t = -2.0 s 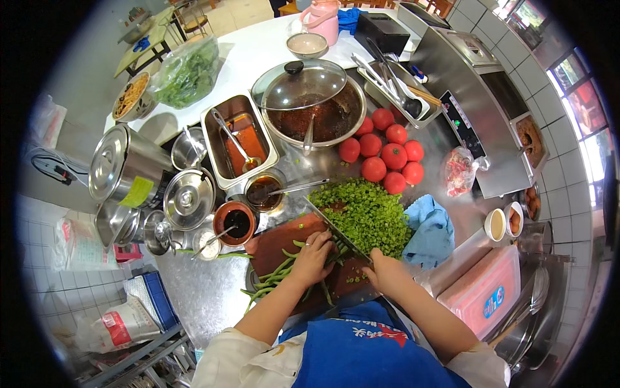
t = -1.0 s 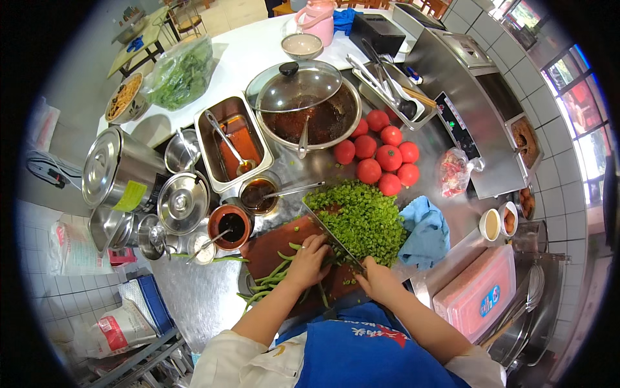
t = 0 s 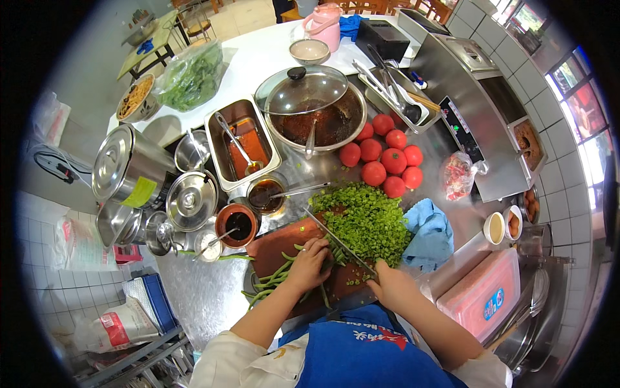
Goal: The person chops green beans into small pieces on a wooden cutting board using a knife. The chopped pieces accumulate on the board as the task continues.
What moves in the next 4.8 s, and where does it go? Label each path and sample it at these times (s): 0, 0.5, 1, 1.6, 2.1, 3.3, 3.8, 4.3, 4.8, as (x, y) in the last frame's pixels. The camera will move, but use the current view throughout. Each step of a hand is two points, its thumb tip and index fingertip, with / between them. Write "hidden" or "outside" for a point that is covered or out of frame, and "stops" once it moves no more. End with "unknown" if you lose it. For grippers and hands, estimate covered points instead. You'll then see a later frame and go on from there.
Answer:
left hand: (329, 268)/(329, 257) (329, 268)/(329, 257) (330, 267)/(330, 255) (329, 267)/(328, 254) (322, 267)/(325, 253) (335, 272)/(334, 251) (340, 267)/(327, 227) (341, 266)/(320, 228) (334, 272)/(323, 231)
right hand: (367, 284)/(378, 274) (364, 284)/(374, 276) (357, 278)/(368, 268) (365, 281)/(377, 271) (356, 276)/(367, 268) (364, 275)/(374, 269) stops

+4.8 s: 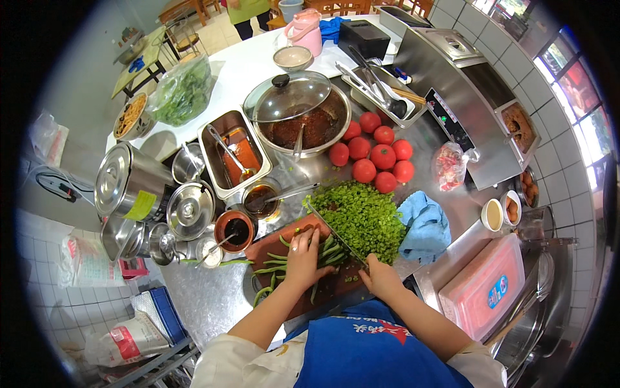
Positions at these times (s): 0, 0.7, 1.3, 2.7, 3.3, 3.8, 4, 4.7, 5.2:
left hand: (331, 271)/(318, 231) (315, 279)/(319, 253) (320, 274)/(304, 237) (336, 273)/(317, 229) (324, 252)/(319, 225) (315, 277)/(312, 242) (309, 278)/(312, 255) (295, 262)/(297, 243) (323, 288)/(310, 240)

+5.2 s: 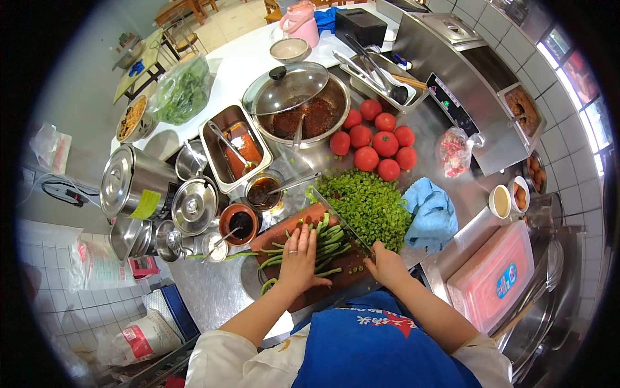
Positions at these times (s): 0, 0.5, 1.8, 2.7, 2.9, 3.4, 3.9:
left hand: (329, 279)/(313, 230) (342, 260)/(319, 222) (337, 262)/(334, 247) (337, 256)/(334, 243) stops
right hand: (365, 259)/(375, 252) (363, 262)/(373, 254) (361, 265)/(370, 256) (366, 263)/(376, 254) (363, 265)/(372, 257) (363, 260)/(372, 250) (370, 272)/(380, 262)

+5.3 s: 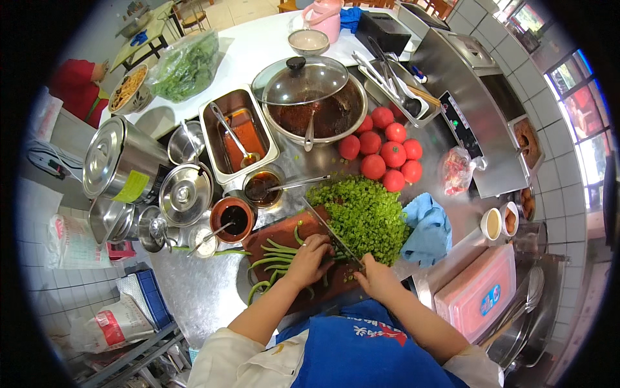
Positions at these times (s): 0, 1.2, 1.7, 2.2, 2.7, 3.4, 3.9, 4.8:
steel cleaver knife: (335, 235) (335, 237) (338, 248) (332, 241) (328, 236) (341, 240) (339, 236) (344, 241)
left hand: (331, 263)/(330, 252) (327, 265)/(326, 256) (326, 264)/(325, 255) (329, 265)/(327, 256) (328, 265)/(325, 257) (319, 271)/(321, 252) (333, 265)/(332, 244) (331, 263)/(331, 252)
right hand: (356, 274)/(365, 266) (356, 277)/(365, 268) (364, 291)/(373, 281) (351, 282)/(361, 272) (347, 277)/(357, 268) (360, 275)/(368, 266) (357, 276)/(367, 268) (369, 280)/(379, 271)

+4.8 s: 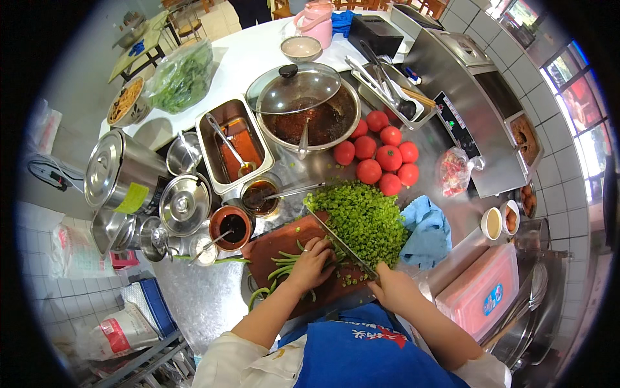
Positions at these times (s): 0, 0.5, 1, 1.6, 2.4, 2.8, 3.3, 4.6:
steel cleaver knife: (344, 245) (341, 247) (336, 239) (332, 241) (332, 241) (334, 245) (333, 248) (327, 246)
right hand: (369, 284)/(379, 274) (362, 287)/(373, 279) (354, 279)/(365, 271) (353, 277)/(363, 269) (351, 279)/(361, 270) (360, 286)/(371, 275) (355, 288)/(365, 279) (350, 285)/(361, 276)

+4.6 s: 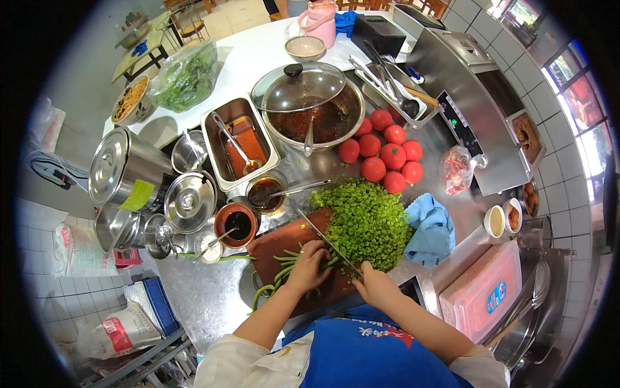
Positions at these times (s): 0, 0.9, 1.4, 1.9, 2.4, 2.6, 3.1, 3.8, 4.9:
right hand: (354, 282)/(364, 273) (349, 280)/(359, 271) (358, 294)/(369, 285) (348, 285)/(359, 277) (345, 283)/(356, 274) (355, 278)/(366, 271) (356, 277)/(367, 270) (357, 277)/(368, 269) (357, 285)/(369, 277)

